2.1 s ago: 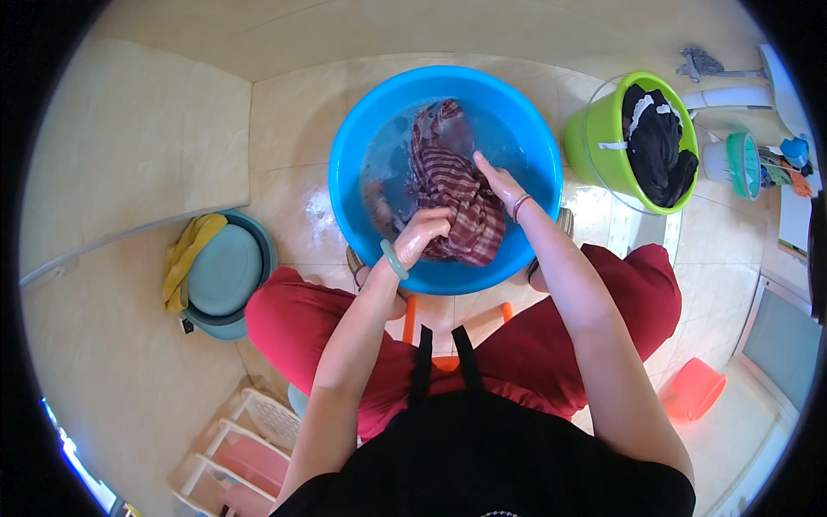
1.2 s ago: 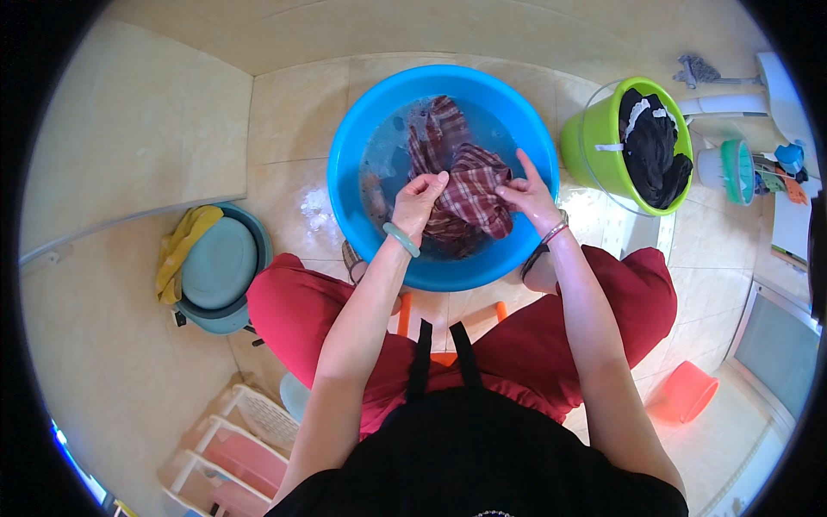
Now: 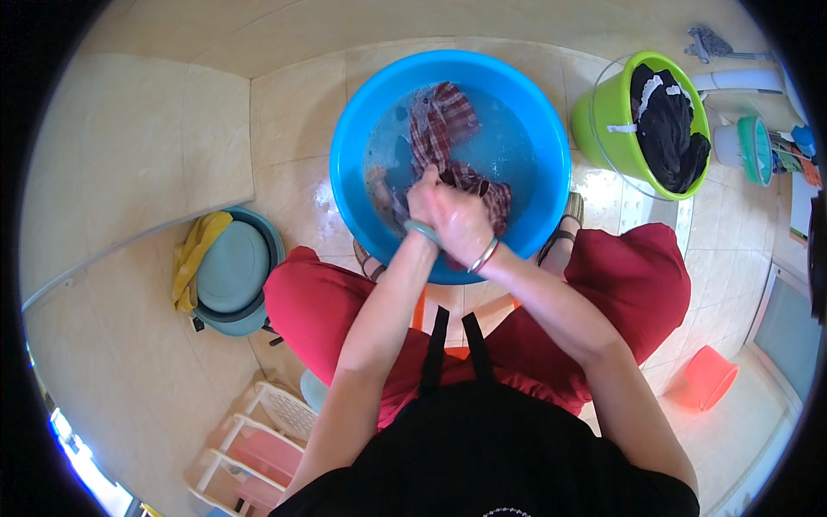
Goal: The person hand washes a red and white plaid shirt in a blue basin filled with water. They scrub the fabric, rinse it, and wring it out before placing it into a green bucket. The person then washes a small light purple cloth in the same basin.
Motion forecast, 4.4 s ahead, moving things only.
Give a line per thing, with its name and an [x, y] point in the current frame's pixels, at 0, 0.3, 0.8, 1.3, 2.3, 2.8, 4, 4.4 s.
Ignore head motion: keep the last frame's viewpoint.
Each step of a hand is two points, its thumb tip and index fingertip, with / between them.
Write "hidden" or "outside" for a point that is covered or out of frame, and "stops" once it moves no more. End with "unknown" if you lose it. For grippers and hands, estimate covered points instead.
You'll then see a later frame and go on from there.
red and white plaid shirt: [446, 155] [445, 163] [446, 165] [443, 162] [451, 163] [452, 169] [459, 180] [452, 175]
left hand: [448, 178]/[444, 194] [462, 179]/[477, 190] [464, 180]/[476, 185] [458, 180]/[472, 189] [396, 143]/[427, 136] [401, 144]/[376, 121] [448, 149]/[456, 145] [408, 127]/[387, 125]
right hand: [433, 188]/[441, 197] [470, 159]/[475, 176] [472, 158]/[476, 173] [467, 163]/[472, 179] [461, 217]/[468, 205] [482, 150]/[480, 153] [484, 139]/[475, 129] [496, 134]/[488, 147]

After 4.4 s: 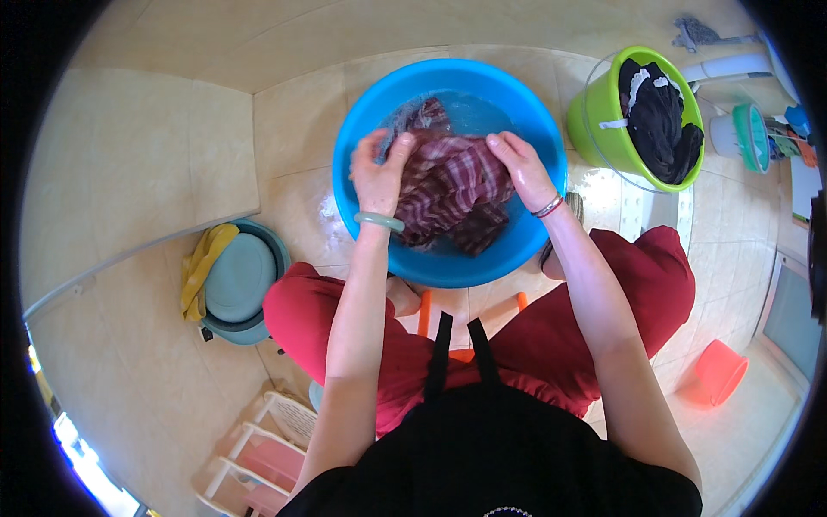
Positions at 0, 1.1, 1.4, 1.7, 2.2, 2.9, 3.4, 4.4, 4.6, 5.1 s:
red and white plaid shirt: [450, 178] [434, 156] [433, 158] [433, 159] [432, 162] [439, 164] [442, 162] [438, 162] stops
left hand: [405, 134]/[385, 133] [433, 164]/[459, 168] [439, 180]/[457, 183] [444, 178]/[462, 181] [453, 185]/[470, 197] [452, 187]/[453, 194] [456, 188]/[452, 200] [460, 187]/[465, 196] [463, 188]/[476, 200] [465, 187]/[478, 189]
right hand: [490, 137]/[484, 150] [445, 176]/[449, 185] [445, 184]/[453, 191] [457, 171]/[464, 184] [466, 166]/[470, 181] [436, 193]/[441, 203] [431, 202]/[437, 211] [441, 191]/[446, 201] [465, 168]/[467, 184] [479, 168]/[478, 179]

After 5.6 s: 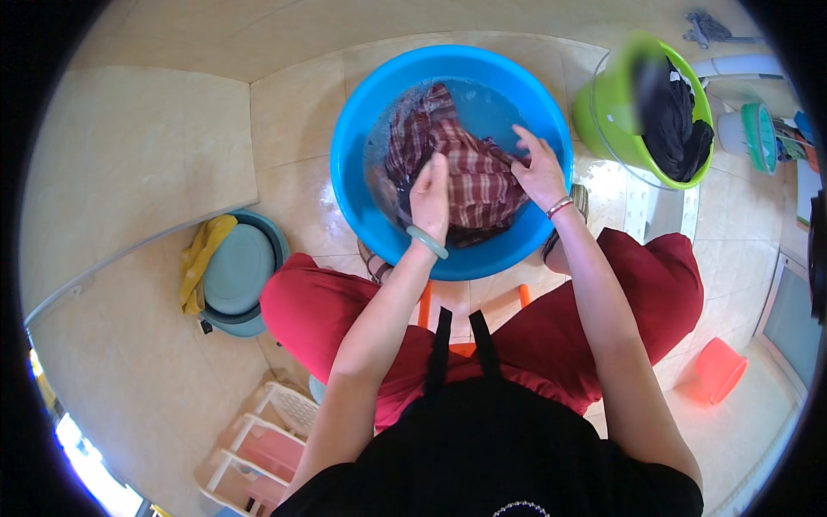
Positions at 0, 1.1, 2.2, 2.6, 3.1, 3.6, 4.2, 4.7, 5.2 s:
red and white plaid shirt: [459, 171] [459, 199] [477, 188] [539, 172] [467, 4] [421, 122] [449, 153] [446, 140] [441, 162]
left hand: [444, 163]/[448, 159] [416, 203]/[423, 203] [490, 212]/[485, 176] [550, 154]/[542, 115] unknown
right hand: [506, 154]/[515, 129] [513, 225]/[527, 217] [506, 228]/[508, 187] [480, 226]/[535, 113] [434, 199]/[470, 121] [560, 151]/[554, 120] [498, 156]/[466, 104] [488, 152]/[503, 120] [474, 161]/[471, 135]

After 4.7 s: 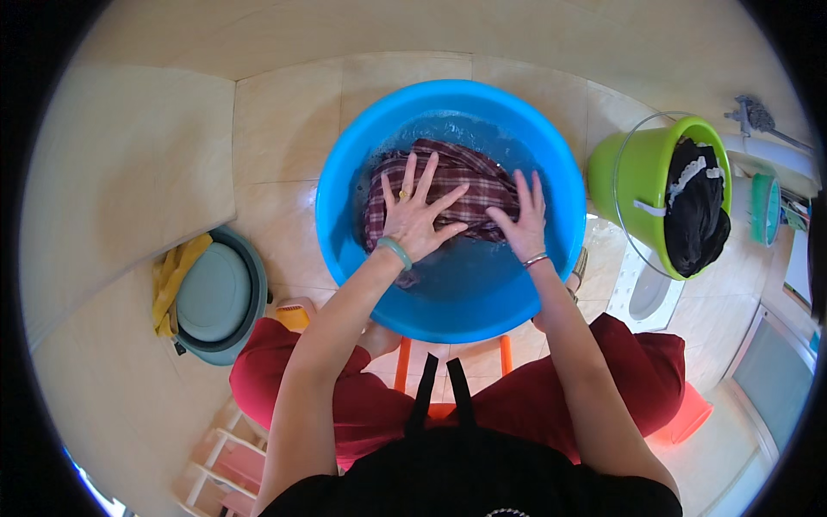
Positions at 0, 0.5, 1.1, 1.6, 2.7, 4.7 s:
red and white plaid shirt: [450, 191] [438, 205] [427, 187] [434, 163] [459, 217] [438, 199]
left hand: [454, 222]/[466, 186] [450, 203]/[457, 179] [439, 177]/[437, 167] [397, 162]/[436, 158] [434, 206]/[443, 189] [482, 234]/[497, 238]
right hand: [493, 209]/[517, 175] [473, 206]/[475, 178] [485, 176]/[485, 164] [439, 207]/[445, 196] [487, 177]/[490, 181] [491, 217]/[507, 183]

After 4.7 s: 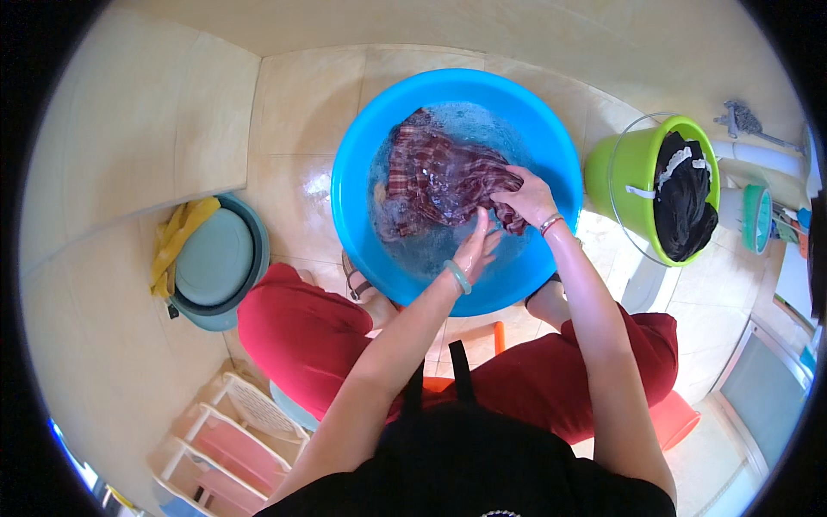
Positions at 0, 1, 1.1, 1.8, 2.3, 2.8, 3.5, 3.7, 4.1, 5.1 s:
red and white plaid shirt: [446, 177] [521, 242] [509, 265] [514, 244] [507, 223] [495, 198] [522, 284] [535, 282] [505, 293] [503, 241]
left hand: [485, 210]/[497, 221] [527, 249]/[548, 220] [512, 278]/[558, 236] [530, 291]/[548, 308] [538, 303]/[520, 319] [522, 266]/[515, 262] [516, 237]/[540, 229] [524, 231]/[557, 223] [494, 269]/[535, 285] [534, 277]/[516, 256]
right hand: [494, 195]/[510, 168] [505, 235]/[447, 205] [516, 232]/[452, 189] [540, 206]/[470, 200] [503, 208]/[486, 229] [472, 208]/[496, 221] [577, 271]/[549, 270] [555, 252]/[525, 260] [543, 209]/[496, 172] [504, 195]/[513, 190]

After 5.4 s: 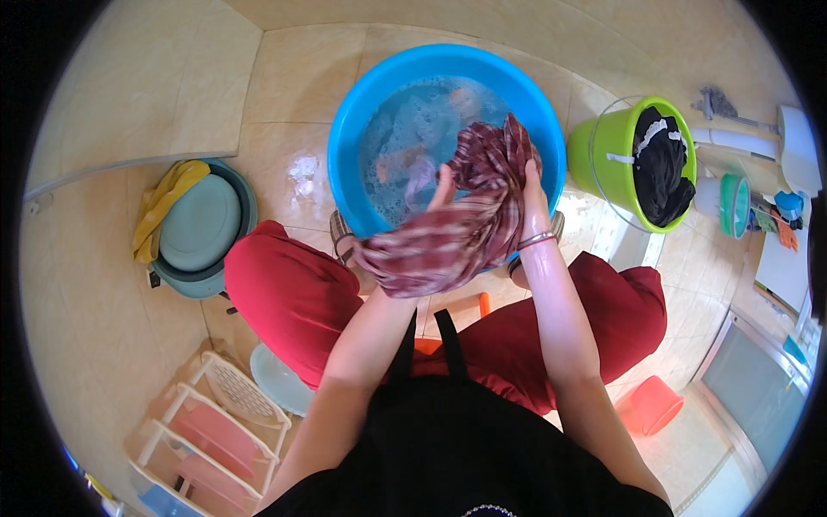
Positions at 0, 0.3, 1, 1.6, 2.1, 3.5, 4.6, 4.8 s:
red and white plaid shirt: [468, 220] [458, 229] [467, 256] [453, 266] [455, 259] [433, 303] [439, 282] [447, 260]
left hand: [458, 167]/[500, 180] [464, 160]/[495, 165] [495, 176]/[519, 203] [511, 212]/[515, 202] [480, 193]/[493, 196] [559, 255]/[537, 167] [503, 238]/[486, 196] [497, 212]/[481, 185]
right hand: [532, 157]/[504, 152] [485, 200]/[487, 205] [549, 183]/[508, 163] [498, 161]/[511, 151] [499, 152]/[501, 143] [542, 164]/[523, 147] [501, 148]/[488, 171] [532, 138]/[508, 145]

